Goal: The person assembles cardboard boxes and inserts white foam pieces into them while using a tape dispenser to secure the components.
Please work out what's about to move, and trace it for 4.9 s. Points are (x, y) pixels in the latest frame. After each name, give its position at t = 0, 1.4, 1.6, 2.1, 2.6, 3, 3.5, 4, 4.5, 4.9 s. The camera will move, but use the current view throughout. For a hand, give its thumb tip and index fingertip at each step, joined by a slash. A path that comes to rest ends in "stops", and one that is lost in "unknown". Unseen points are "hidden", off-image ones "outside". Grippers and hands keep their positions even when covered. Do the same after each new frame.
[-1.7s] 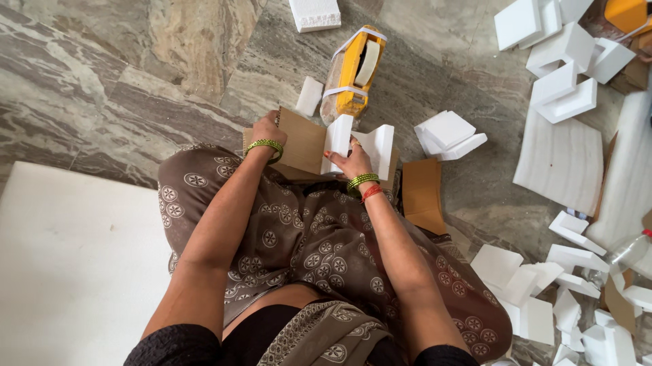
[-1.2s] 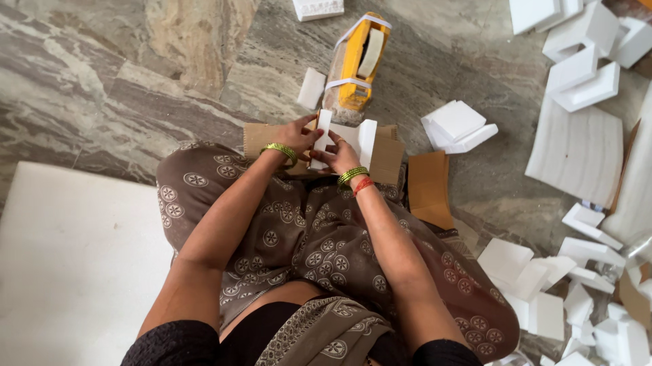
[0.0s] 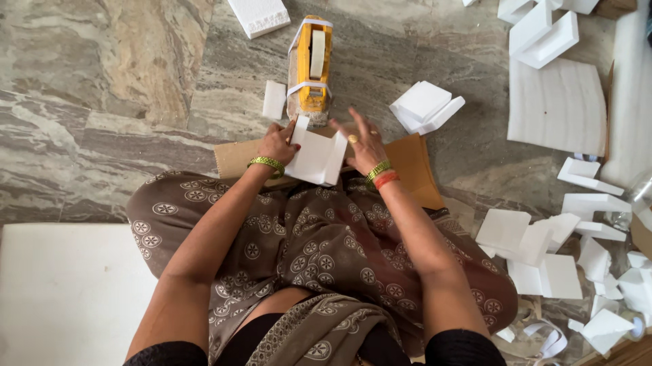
white U-shaped foam piece: (316, 155) (314, 147) (308, 145) (294, 169) (317, 170) (320, 170) (316, 170) (313, 169) (314, 172) (314, 176)
brown cardboard strip: (289, 142) hidden hidden (314, 202) (314, 202) (314, 202) (314, 202) (311, 203) (313, 206) (312, 209)
orange-brown cardboard strip: (414, 171) (414, 133) (358, 115) (331, 138) (317, 151) (320, 153) (318, 154) (316, 152) (316, 155) (318, 159)
left hand: (299, 146)/(292, 120) (307, 183)/(323, 127) (311, 182)/(321, 127) (308, 152)/(301, 100) (310, 113)/(322, 106) (313, 135)/(321, 117) (305, 136)/(320, 118) (302, 131)/(318, 119) (304, 134)/(319, 122) (303, 136)/(320, 126)
right hand: (351, 152)/(340, 121) (430, 131)/(432, 125) (368, 120)/(371, 109) (336, 141)/(336, 134) (322, 154)/(330, 150) (320, 150)/(333, 148) (356, 133)/(350, 129) (351, 103)/(351, 102) (344, 130)/(344, 126) (335, 156)/(335, 153)

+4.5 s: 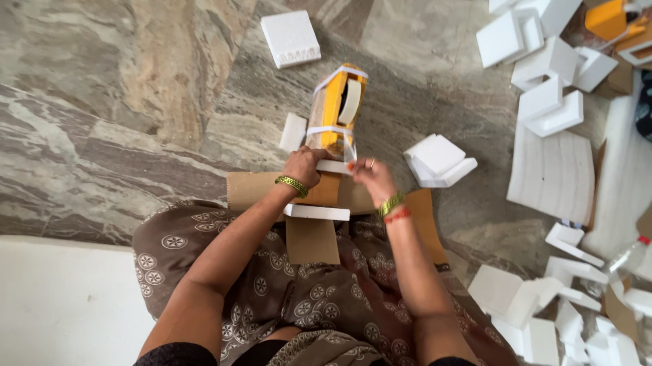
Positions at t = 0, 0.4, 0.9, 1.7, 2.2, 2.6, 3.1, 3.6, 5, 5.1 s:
white U-shaped foam piece: (319, 206) (319, 210) (316, 215) (320, 209) (328, 217) (323, 221) (328, 217) (328, 217) (319, 209) (317, 211)
brown cardboard strip: (312, 239) (311, 241) (308, 244) (307, 238) (316, 244) (317, 245) (316, 243) (316, 243) (317, 219) (316, 222)
orange-brown cardboard strip: (323, 190) (322, 193) (322, 197) (323, 194) (322, 202) (318, 206) (327, 199) (329, 201) (314, 191) (313, 193)
left hand: (314, 168)/(330, 158) (313, 171)/(331, 163) (310, 177)/(330, 169) (320, 177)/(318, 158) (328, 185)/(330, 166) (326, 194)/(332, 170) (324, 184)/(322, 169) (322, 186)/(323, 156) (309, 176)/(326, 160) (310, 177)/(324, 162)
right hand: (353, 169)/(352, 165) (338, 191)/(338, 187) (353, 164)/(349, 160) (349, 144)/(360, 152) (341, 186)/(338, 183) (328, 194)/(327, 187) (341, 153)/(344, 153) (329, 158)/(332, 159) (347, 128)/(346, 132) (340, 128)/(341, 133)

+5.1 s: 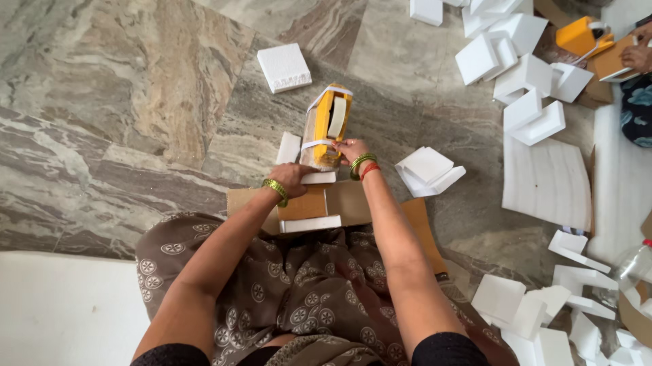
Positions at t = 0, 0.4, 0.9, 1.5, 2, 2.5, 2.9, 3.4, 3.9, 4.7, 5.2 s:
white U-shaped foam piece: (311, 220) (305, 224) (307, 227) (313, 229) (320, 224) (319, 224) (317, 226) (322, 228) (323, 231) (328, 177) (326, 177)
brown cardboard strip: (311, 232) (304, 235) (305, 236) (311, 239) (317, 235) (318, 235) (314, 236) (319, 239) (321, 241) (351, 191) (350, 196)
orange-brown cardboard strip: (306, 202) (303, 206) (306, 208) (311, 210) (319, 206) (311, 209) (310, 210) (319, 209) (321, 211) (321, 202) (325, 201)
left hand: (302, 187)/(316, 172) (307, 186)/(321, 176) (306, 188)/(322, 179) (308, 192)/(320, 182) (319, 192)/(322, 175) (317, 189)/(323, 174) (316, 198)/(323, 177) (317, 194)/(317, 179) (316, 195)/(308, 174) (309, 183)/(313, 170) (314, 182)/(314, 169)
right hand: (332, 141)/(333, 147) (333, 207)/(332, 205) (329, 196)/(335, 188) (327, 170)/(326, 170) (347, 149)/(349, 153) (326, 196)/(324, 195) (318, 201)/(319, 197) (333, 164)/(335, 166) (316, 171)/(318, 171) (359, 210)/(363, 183) (326, 136)/(328, 140)

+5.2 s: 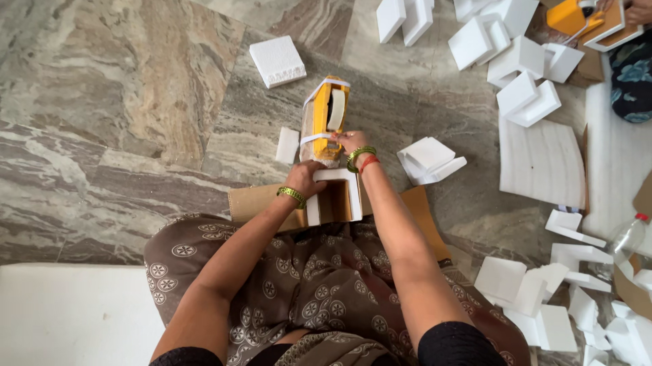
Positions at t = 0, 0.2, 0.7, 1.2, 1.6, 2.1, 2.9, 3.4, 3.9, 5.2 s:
white U-shaped foam piece: (335, 176) (331, 176) (340, 181) (340, 175) (337, 178) (335, 186) (322, 215) hidden hidden hidden
brown cardboard strip: (361, 193) (361, 195) (363, 200) (365, 191) (365, 204) (345, 209) (315, 217) hidden hidden hidden
white U-shaped foam piece: (508, 286) (508, 286) (508, 286) (508, 286) (508, 286) (508, 286) (508, 286) (508, 286) (531, 203) (331, 172)
brown cardboard strip: (254, 202) (254, 202) (254, 202) (254, 202) (254, 202) (254, 202) (254, 202) (254, 202) (307, 189) (287, 180)
left hand: (323, 182)/(323, 168) (325, 181)/(325, 168) (330, 188)/(326, 171) (324, 179)/(322, 166) (321, 184)/(323, 170) (324, 188)/(325, 168) (312, 205)/(309, 189) (262, 185)/(255, 169) (275, 202)/(250, 183) (268, 175)/(253, 163)
right hand: (332, 134)/(333, 137) (343, 177)/(339, 177) (331, 207)/(334, 201) (324, 187)/(325, 186) (343, 151)/(344, 151) (325, 167)/(331, 167) (302, 197)/(303, 178) (538, 257)/(562, 256) (514, 220)/(527, 225) (308, 188)/(316, 173)

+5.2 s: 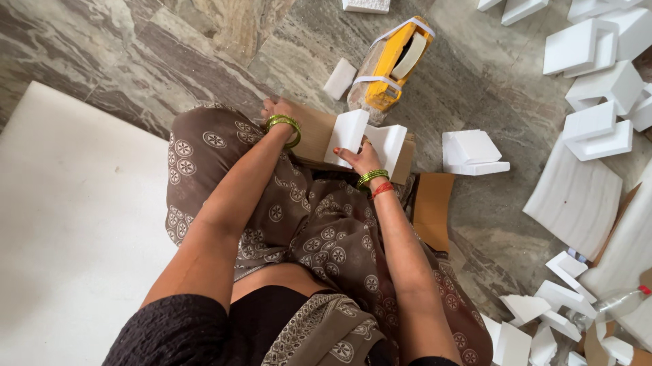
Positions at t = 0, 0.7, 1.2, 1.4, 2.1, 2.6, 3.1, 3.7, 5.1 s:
white U-shaped foam piece: (367, 144) (369, 147) (371, 148) (370, 149) (363, 155) (351, 159) (361, 164) (363, 166) (326, 175)
brown cardboard strip: (314, 132) (314, 134) (344, 130) (345, 134) (340, 141) hidden hidden hidden (343, 217)
orange-brown cardboard strip: (433, 210) (433, 210) (433, 210) (433, 210) (433, 210) (433, 210) (433, 210) (442, 210) (375, 160)
left hand: (297, 119)/(287, 99) (303, 114)/(296, 104) (353, 157)/(340, 120) (354, 155)/(344, 110) (351, 156)/(343, 113) (354, 155)/(365, 129) (351, 199)/(379, 143) (351, 197)/(381, 143) (343, 147)/(357, 119)
right hand: (336, 150)/(349, 138) (338, 155)/(354, 141) (341, 160)/(347, 134) (366, 168)/(367, 155) (397, 173)/(398, 168) (372, 176)/(373, 171) (420, 179)/(442, 168) (418, 226)/(459, 211) (378, 170)/(384, 168)

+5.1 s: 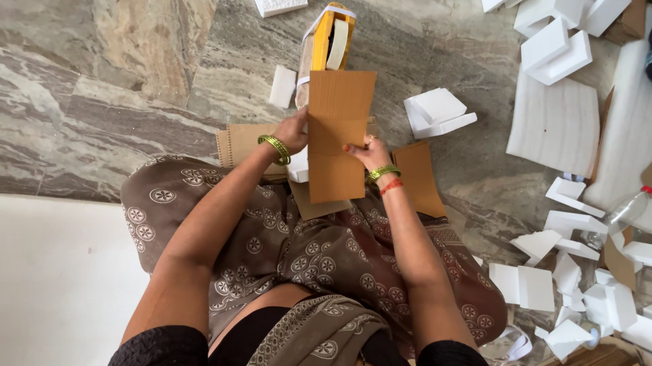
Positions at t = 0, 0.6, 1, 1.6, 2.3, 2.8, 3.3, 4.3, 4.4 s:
white U-shaped foam piece: (298, 166) (324, 171) (327, 170) (322, 171) (315, 163) (321, 170) (318, 172) stops
orange-brown cardboard strip: (339, 135) (323, 152) (327, 153) (319, 151) (316, 146) (322, 150) (318, 154) stops
left hand: (305, 134)/(309, 102) (323, 135)/(330, 116) (309, 137)/(323, 100) (312, 137)/(321, 116) (308, 132)/(321, 113) (318, 135)/(324, 118) (310, 132)/(327, 119) stops
right hand: (344, 144)/(351, 140) (326, 153)/(334, 141) (325, 147)/(330, 135) (340, 155)/(333, 152) (334, 123)/(339, 100) (353, 83)/(355, 76) (353, 118)/(351, 115) (354, 109)/(349, 109) (344, 106)/(340, 109)

